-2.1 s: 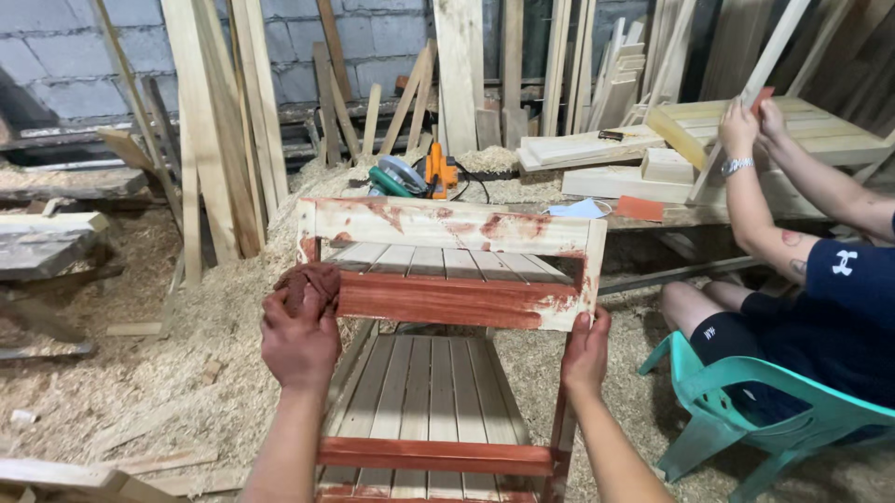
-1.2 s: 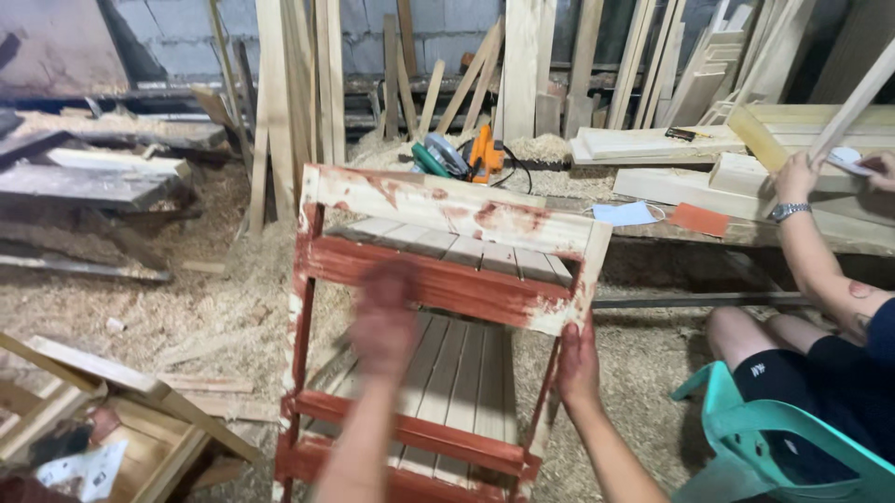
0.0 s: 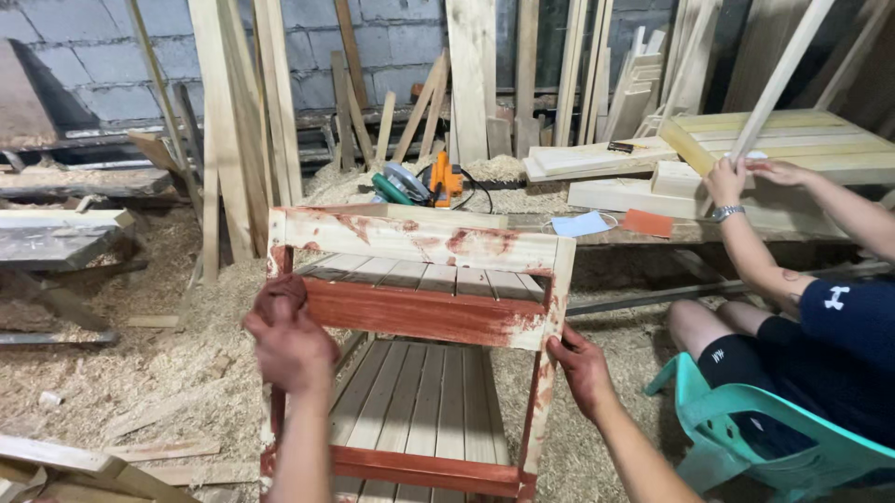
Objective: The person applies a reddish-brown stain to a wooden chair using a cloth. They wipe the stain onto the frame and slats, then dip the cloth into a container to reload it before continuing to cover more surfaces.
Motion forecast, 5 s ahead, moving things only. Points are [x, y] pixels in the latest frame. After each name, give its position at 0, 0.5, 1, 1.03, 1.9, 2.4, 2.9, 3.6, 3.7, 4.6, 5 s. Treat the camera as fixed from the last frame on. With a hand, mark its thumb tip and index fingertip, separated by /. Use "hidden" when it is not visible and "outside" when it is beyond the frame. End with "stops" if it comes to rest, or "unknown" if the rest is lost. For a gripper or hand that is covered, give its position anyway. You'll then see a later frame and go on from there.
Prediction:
reddish-brown stained cloth: [284, 298] [522, 322] [278, 289] [277, 290] [443, 308] [524, 341] [253, 327] [539, 326] [548, 325] [524, 226] [312, 200]
slatted wooden chair frame, partly stained red: [413, 377] [409, 373] [409, 372] [408, 372] [407, 376] [407, 374] [413, 377] [404, 378] [404, 374] [405, 355] [404, 365]
left hand: [302, 317]/[273, 310] [546, 351]/[548, 332] [296, 296]/[264, 279] [296, 297]/[263, 281] [457, 333]/[459, 306] [534, 369]/[547, 343] [243, 313]/[226, 299] [550, 348]/[553, 314] [551, 340]/[547, 312] [542, 256]/[527, 222] [341, 194]/[297, 198]
right hand: [547, 337]/[544, 314] [556, 333]/[536, 321] [551, 334]/[546, 322] [551, 334]/[546, 322] [549, 339]/[539, 320] [556, 338]/[536, 330] [560, 336]/[551, 333] [614, 324]/[567, 322] [641, 316]/[588, 310] [568, 278]/[557, 288] [569, 278]/[556, 288]

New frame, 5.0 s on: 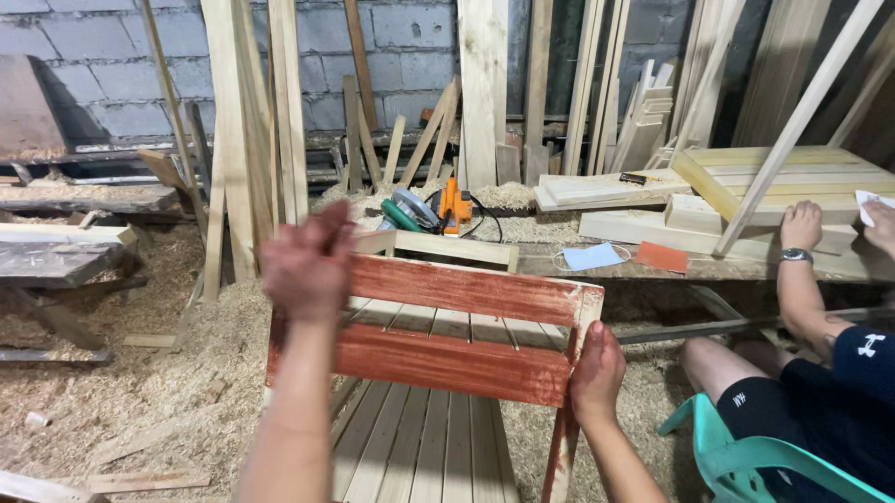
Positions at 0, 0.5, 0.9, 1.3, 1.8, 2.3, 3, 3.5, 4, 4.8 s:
reddish-brown stained cloth: [324, 238] [524, 241] [486, 228] [228, 204] [288, 240] [527, 288] [303, 279] [465, 293] [675, 347] [559, 338]
slatted wooden chair frame, partly stained red: [420, 419] [423, 416] [422, 417] [422, 414] [427, 420] [420, 420] [424, 424] [413, 420] [408, 434] [408, 434]
left hand: [355, 231]/[309, 235] [549, 251]/[527, 231] [506, 237]/[494, 227] [240, 182]/[206, 192] [311, 245]/[269, 236] [551, 305]/[532, 286] [288, 231]/[275, 231] [463, 265]/[453, 270] [672, 314]/[646, 293] [586, 348]/[578, 311]
right hand: [600, 325]/[583, 333] [599, 330]/[580, 337] [600, 326]/[581, 338] [601, 322]/[581, 332] [600, 324]/[591, 312] [588, 386]/[580, 359] [562, 404]/[573, 363] [561, 405]/[567, 366] [628, 399]/[609, 388] [621, 395]/[603, 378]

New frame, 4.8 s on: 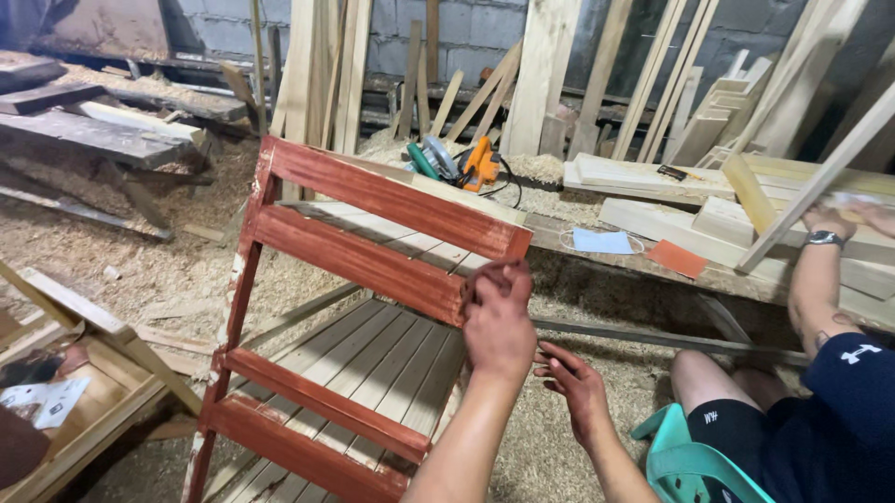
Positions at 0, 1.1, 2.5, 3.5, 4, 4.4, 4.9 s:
reddish-brown stained cloth: [489, 284] [494, 348] outside outside outside outside outside
left hand: [513, 298]/[514, 263] [501, 342]/[494, 315] outside/[386, 492] outside outside outside outside
right hand: [547, 356]/[539, 339] [533, 387]/[520, 383] [490, 467]/[474, 465] [459, 486]/[445, 478] outside outside outside

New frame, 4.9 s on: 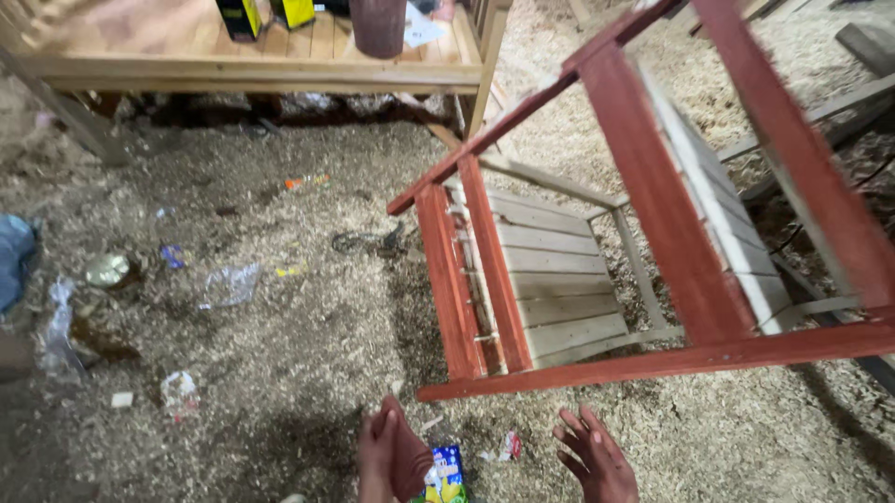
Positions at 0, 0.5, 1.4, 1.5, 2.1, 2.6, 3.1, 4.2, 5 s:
reddish-brown stained cloth: [407, 450] [442, 386] [477, 351] [495, 352] [487, 312] [452, 244] [469, 323] [449, 374] [382, 246]
left hand: [399, 391]/[387, 389] [409, 375]/[450, 355] [479, 367]/[493, 329] [492, 378]/[515, 344] [490, 352]/[496, 331] [458, 253]/[480, 243] [473, 332]/[495, 322] [434, 404]/[461, 380] [382, 223]/[404, 210]
right hand: [596, 421]/[582, 398] [566, 402]/[545, 386] [562, 437]/[541, 419] [559, 440]/[537, 424] [557, 445]/[541, 428] [515, 451]/[505, 437] [508, 470]/[497, 455] [495, 446]/[493, 434] [463, 464]/[459, 450]

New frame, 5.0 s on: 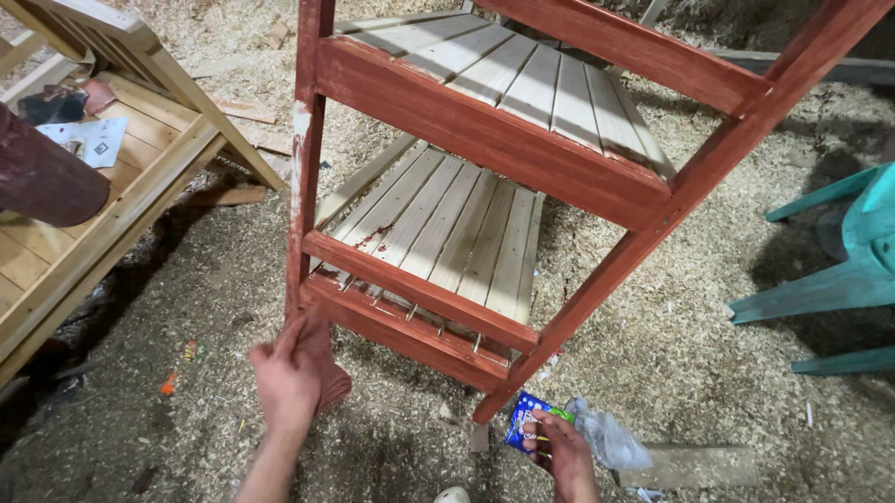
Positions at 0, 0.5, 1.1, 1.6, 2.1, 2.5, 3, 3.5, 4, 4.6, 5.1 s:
reddish-brown stained cloth: [320, 363] [379, 354] [429, 425] [334, 331] [320, 332] [470, 416] [470, 493] [365, 425] [294, 353] [313, 234] [261, 376]
left hand: [297, 348]/[300, 317] [372, 320]/[363, 311] [426, 401]/[430, 378] [314, 320]/[308, 306] [303, 310]/[287, 292] [471, 391]/[465, 369] [481, 467]/[488, 443] [356, 391]/[358, 364] [272, 317]/[299, 322] [298, 206]/[325, 206] [263, 357]/[252, 328]
right hand: [547, 414]/[533, 408] [549, 423]/[535, 419] [550, 421]/[535, 418] [501, 407]/[489, 405] [514, 417]/[500, 414] [564, 457]/[548, 450] [563, 469]/[548, 460] [495, 412]/[482, 405] [408, 395]/[411, 382] [422, 396]/[413, 386] [404, 392]/[400, 384]

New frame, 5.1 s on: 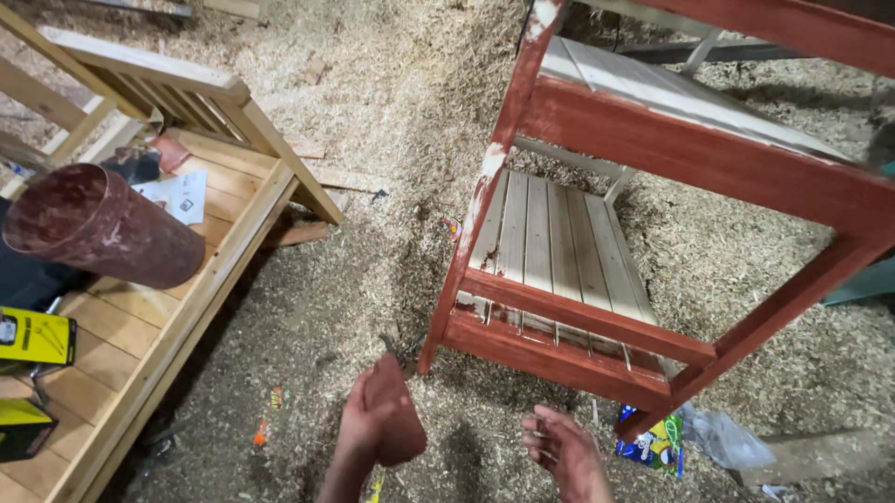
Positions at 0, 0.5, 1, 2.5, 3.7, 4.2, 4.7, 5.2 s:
reddish-brown stained cloth: [397, 416] [448, 186] [480, 159] [422, 364] [482, 347] [588, 361] [512, 310] [662, 372]
left hand: [400, 397]/[373, 369] [460, 213]/[460, 173] [473, 196]/[510, 152] [417, 383]/[442, 368] [477, 336]/[475, 305] [598, 355]/[599, 322] [512, 254]/[500, 262] [689, 328]/[692, 325]
right hand: [548, 415]/[535, 407] [534, 377]/[516, 369] [544, 297]/[522, 285] [498, 452]/[488, 433] [555, 426]/[540, 413] [635, 425]/[614, 411] [638, 400]/[611, 388] [667, 391]/[641, 383]

